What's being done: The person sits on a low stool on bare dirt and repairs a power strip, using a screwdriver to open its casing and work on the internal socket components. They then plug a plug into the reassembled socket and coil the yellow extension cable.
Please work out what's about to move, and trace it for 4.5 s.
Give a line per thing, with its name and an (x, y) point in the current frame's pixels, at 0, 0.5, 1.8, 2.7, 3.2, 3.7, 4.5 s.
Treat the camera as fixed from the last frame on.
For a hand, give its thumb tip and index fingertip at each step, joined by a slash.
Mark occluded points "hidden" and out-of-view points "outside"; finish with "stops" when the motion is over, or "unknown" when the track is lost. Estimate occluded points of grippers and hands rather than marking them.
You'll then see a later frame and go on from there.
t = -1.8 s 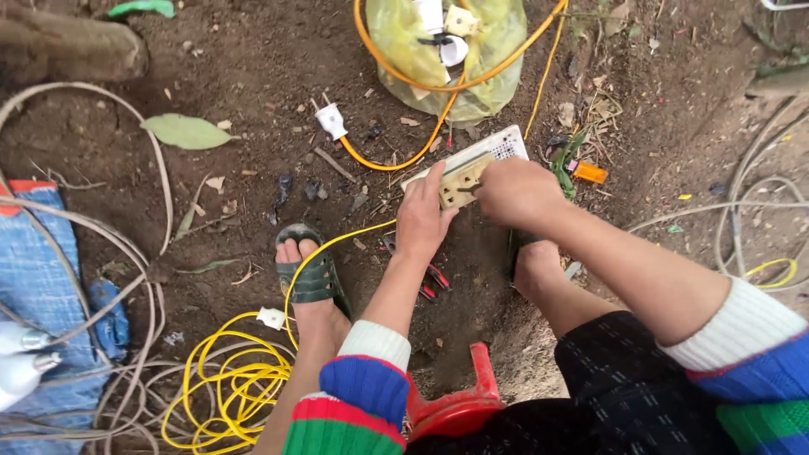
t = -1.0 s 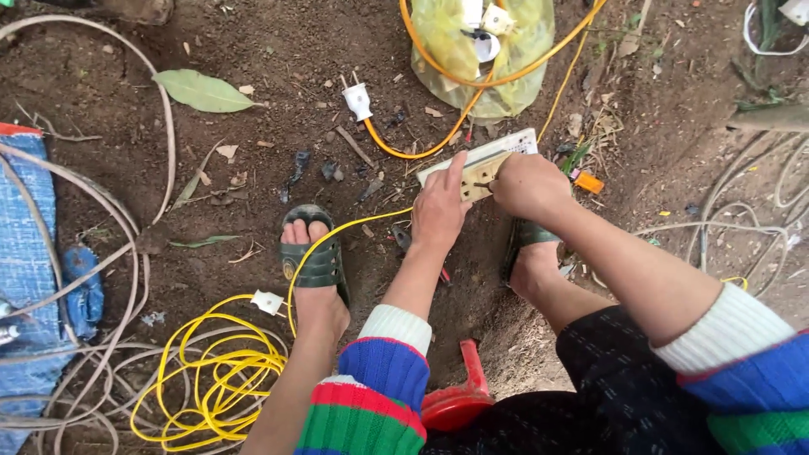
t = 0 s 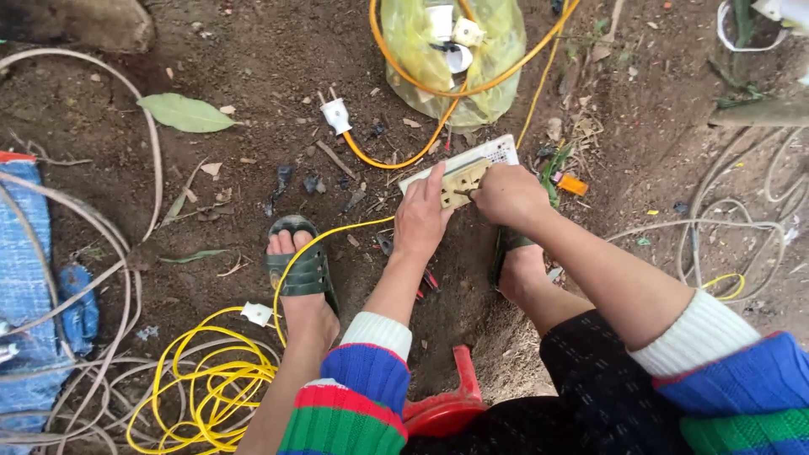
black-handled screwdriver: (473, 193) hidden (533, 190) (507, 188) (502, 185) (500, 181) (511, 184)
left hand: (449, 209)/(439, 164) (447, 210)/(439, 168) (479, 210)/(475, 166) (473, 202)/(476, 168) (497, 203)/(498, 176) (492, 188)/(495, 180) (493, 189)/(495, 185)
right hand: (478, 198)/(488, 202) (470, 210)/(477, 210) (543, 203)/(542, 193) (527, 200)/(526, 202) (518, 187)/(526, 194) (529, 192)/(513, 180) (508, 195)/(535, 199)

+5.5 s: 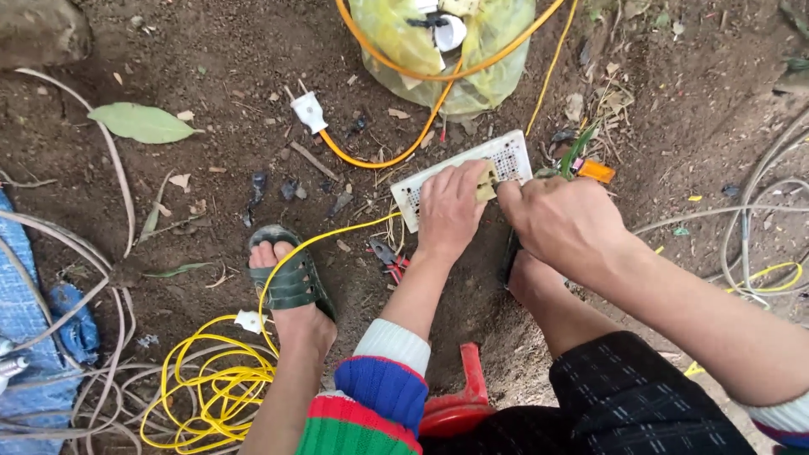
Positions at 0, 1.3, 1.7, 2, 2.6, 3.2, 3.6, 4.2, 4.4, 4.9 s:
black-handled screwdriver: (498, 188) (515, 189) (514, 186) (514, 186) (518, 191) (537, 180) (541, 179) (525, 196) (521, 192) (513, 192)
left hand: (482, 202)/(483, 161) (482, 197)/(483, 167) (480, 200)/(483, 169) (480, 197)/(482, 169) (480, 197)/(481, 171) (478, 197)/(481, 169) (477, 200)/(480, 163) (482, 210)/(477, 156) (459, 217)/(441, 166) (504, 222)/(497, 185)
right hand: (522, 208)/(529, 205) (536, 208)/(550, 202) (529, 210)/(549, 202) (529, 208)/(543, 204) (529, 210)/(548, 206) (549, 199)/(561, 190) (552, 196)/(565, 194) (537, 219)/(545, 206) (535, 212)/(541, 205) (529, 205)/(539, 204)

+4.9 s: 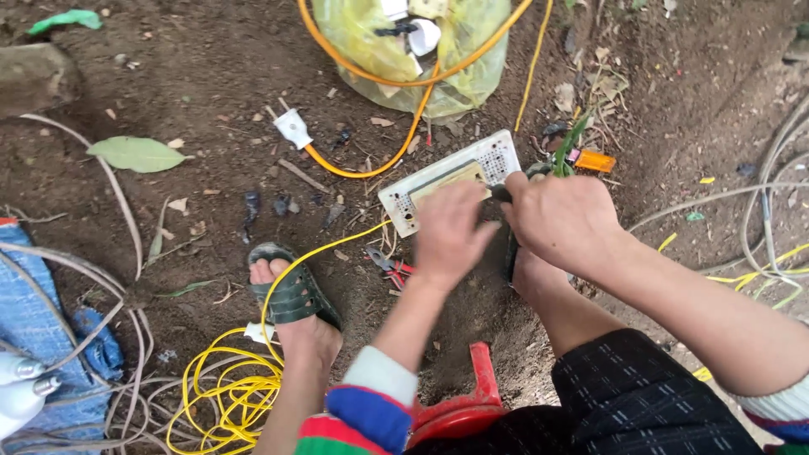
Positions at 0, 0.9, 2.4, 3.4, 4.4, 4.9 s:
black-handled screwdriver: (501, 193) (512, 201) (524, 207) (498, 202) outside outside
yellow extension cable: (227, 396) (227, 396) (227, 396) (227, 396) (251, 397) outside
left hand: (498, 223)/(485, 187) (508, 200)/(512, 180) (282, 397)/(270, 368) (357, 335)/(365, 322) (368, 368)/(365, 365) outside
right hand: (517, 207)/(528, 204) (527, 214)/(533, 220) (533, 226)/(528, 199) (494, 195)/(527, 202) outside outside

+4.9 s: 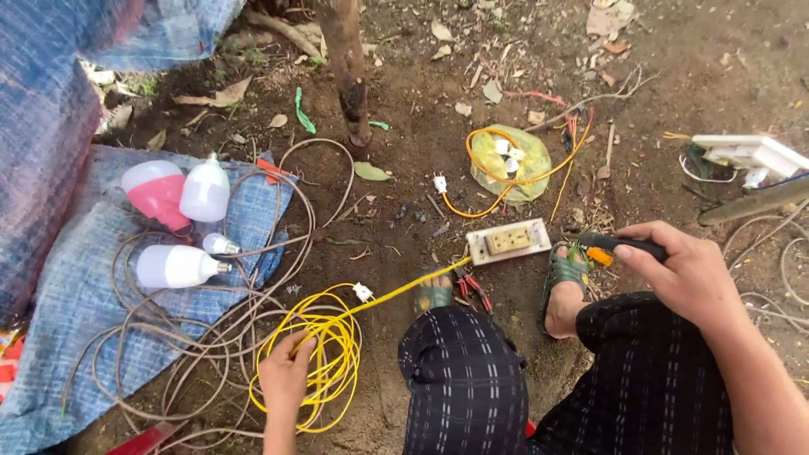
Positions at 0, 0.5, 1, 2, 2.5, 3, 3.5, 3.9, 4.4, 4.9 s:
white power strip with beige socket: (508, 241) (508, 241) (508, 241) (508, 241) (503, 247) (499, 235) (496, 119) (530, 176) (557, 174) (593, 158)
black-handled screwdriver: (613, 244) (676, 214) (633, 273) (624, 285) stops
white plug of the yellow cable: (363, 292) (363, 292) (362, 295) (585, 242) (594, 266) (601, 285) (704, 188) (662, 196) (628, 187) (653, 178)
yellow extension cable: (311, 360) (306, 354) (309, 346) (535, 264) (505, 251) (487, 243) (558, 247) (559, 247) (556, 257) (579, 236)
left hand: (311, 343)/(307, 332) (327, 337)/(337, 330) (366, 295)/(368, 308) (573, 235)/(544, 247) (495, 254)/(493, 225) (500, 235)/(491, 217) (492, 118)/(506, 125) (536, 153)/(548, 171) (562, 142)/(566, 174) (639, 154)/(572, 102)
right hand: (623, 253)/(622, 238) (692, 224)/(687, 202) (648, 288)/(645, 278) (569, 274)/(582, 270) unknown

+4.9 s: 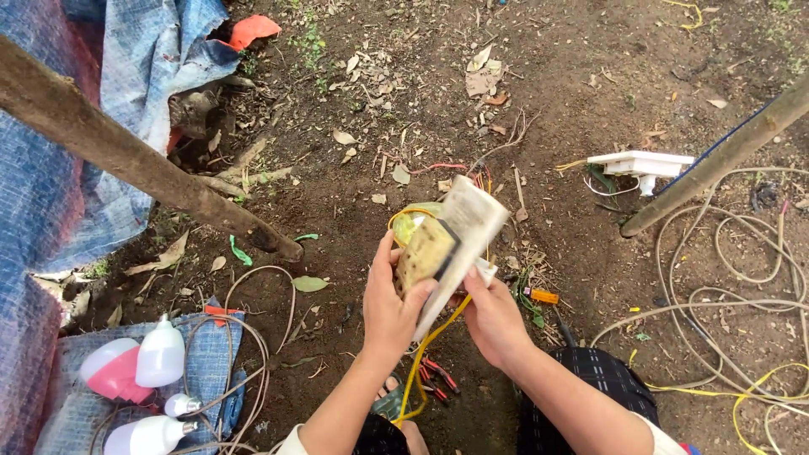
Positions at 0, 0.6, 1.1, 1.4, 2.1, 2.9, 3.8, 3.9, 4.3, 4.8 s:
white power strip with beige socket: (447, 253) (465, 257) (446, 280) (439, 280) (444, 266) (405, 277) (441, 258) (440, 266) (430, 269) (432, 271)
white plug of the yellow cable: (485, 270) (509, 271) (499, 265) (494, 264) (490, 273) (474, 291) (469, 282) (479, 277) (481, 274) (485, 264)
yellow extension cable: (417, 360) (473, 306) (408, 391) (409, 385) (414, 374) (429, 373) (419, 369) (413, 381) stops
left hand: (435, 277)/(386, 232) (469, 306)/(413, 274) (426, 297)/(435, 272) (444, 310)/(430, 268) (452, 301)/(402, 245) (373, 280)/(401, 281) (419, 274)/(379, 240) (415, 266)/(384, 238) (420, 280)/(413, 248) (395, 264)/(415, 254)
right hand: (468, 266)/(442, 266) (485, 274)/(471, 264) (477, 266)/(460, 272) (469, 265)/(453, 266) (451, 273)/(446, 261) (444, 304)/(433, 302) (438, 282)/(429, 279) (448, 274)/(436, 272) (454, 275)/(439, 270) (462, 266)/(445, 261)

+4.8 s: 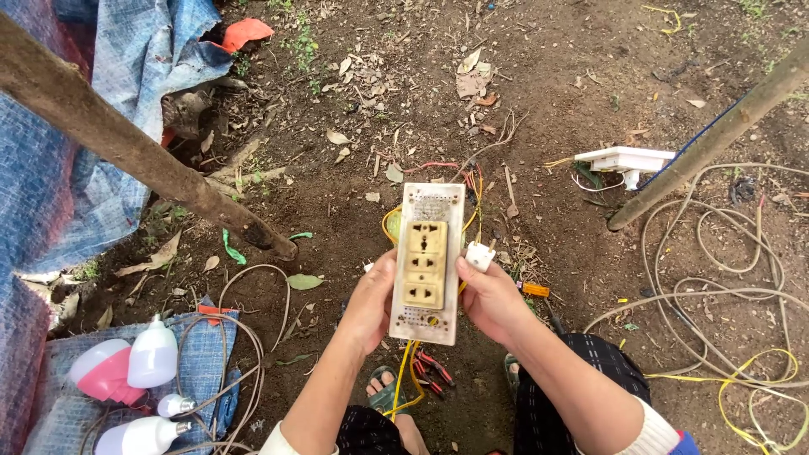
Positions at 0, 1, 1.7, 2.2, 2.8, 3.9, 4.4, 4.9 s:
white power strip with beige socket: (427, 263) (436, 250) (440, 255) (422, 273) (438, 265) (439, 257) (436, 258) (341, 277)
white plug of the yellow cable: (479, 255) (491, 254) (487, 260) (474, 277) (485, 257) (487, 256) (483, 258) (548, 253)
yellow extension cable: (406, 374) (408, 365) (406, 371) (401, 374) (404, 375) (405, 372) (401, 374) (434, 367)
left hand: (391, 256)/(410, 248) (445, 298)/(415, 242) (433, 274)/(427, 248) (399, 261)/(404, 256) (440, 287)/(400, 246) (440, 296)/(412, 239) (441, 296)/(413, 235) (360, 298)/(330, 261)
right hand: (456, 257)/(439, 253) (463, 255)/(449, 237) (454, 267)/(445, 243) (436, 301)/(427, 263) (450, 259)/(448, 249) (458, 257)/(444, 244) (458, 256)/(442, 244) (533, 244)/(503, 246)

